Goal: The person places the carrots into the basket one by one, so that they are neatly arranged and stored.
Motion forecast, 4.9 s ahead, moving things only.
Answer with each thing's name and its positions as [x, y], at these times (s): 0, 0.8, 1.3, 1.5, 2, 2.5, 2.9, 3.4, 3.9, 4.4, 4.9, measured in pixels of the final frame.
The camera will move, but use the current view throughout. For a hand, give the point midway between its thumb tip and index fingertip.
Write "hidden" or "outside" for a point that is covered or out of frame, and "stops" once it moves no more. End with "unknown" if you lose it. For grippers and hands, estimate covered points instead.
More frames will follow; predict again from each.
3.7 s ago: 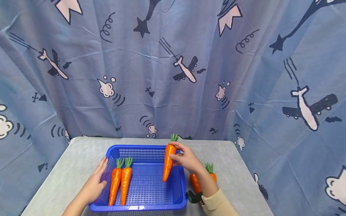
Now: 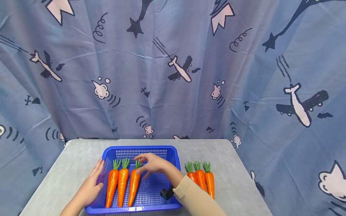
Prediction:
right hand: [141, 167] [161, 153] [175, 151] [181, 152] [194, 155] [206, 159] [212, 163] [213, 170] [211, 175] [213, 175] [215, 166]

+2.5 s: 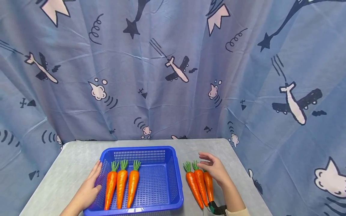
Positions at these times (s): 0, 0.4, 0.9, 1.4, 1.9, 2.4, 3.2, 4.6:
orange carrot with green top: [209, 185] [209, 185] [209, 185] [208, 185] [209, 185] [210, 177] [197, 162] [164, 160]
right hand: [204, 158] [210, 162] [211, 169] [210, 174] [211, 174] [214, 165] [202, 152] [168, 149]

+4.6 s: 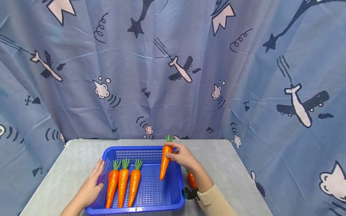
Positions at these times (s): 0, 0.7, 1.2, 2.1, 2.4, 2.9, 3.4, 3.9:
orange carrot with green top: [166, 160] [153, 166] [148, 172] [143, 184] stops
right hand: [170, 149] [157, 156] [151, 165] [148, 175] [147, 174] [153, 164] [164, 155] [177, 155]

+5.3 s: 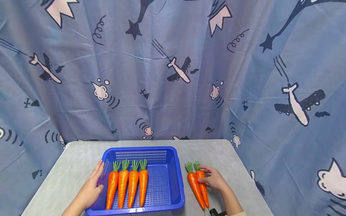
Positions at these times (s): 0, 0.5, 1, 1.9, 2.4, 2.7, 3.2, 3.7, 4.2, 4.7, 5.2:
orange carrot with green top: [202, 184] [203, 184] [203, 175] [190, 161] [177, 157] [170, 157] [156, 161] [150, 173] [151, 182] stops
right hand: [204, 173] [205, 176] [206, 166] [194, 150] [181, 147] [174, 147] [160, 151] [154, 164] [155, 172] [156, 171] [163, 159]

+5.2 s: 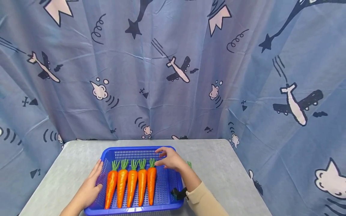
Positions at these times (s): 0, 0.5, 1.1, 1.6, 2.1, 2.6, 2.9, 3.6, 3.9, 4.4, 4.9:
orange carrot with green top: [192, 182] [192, 182] [192, 182] [194, 187] [194, 187] [193, 182] [194, 173] [179, 163] [168, 161] [150, 160] [139, 170]
right hand: [162, 158] [175, 157] [192, 162] [196, 175] [195, 178] [197, 172] [197, 163] [184, 152] [172, 150] [155, 150] [143, 161]

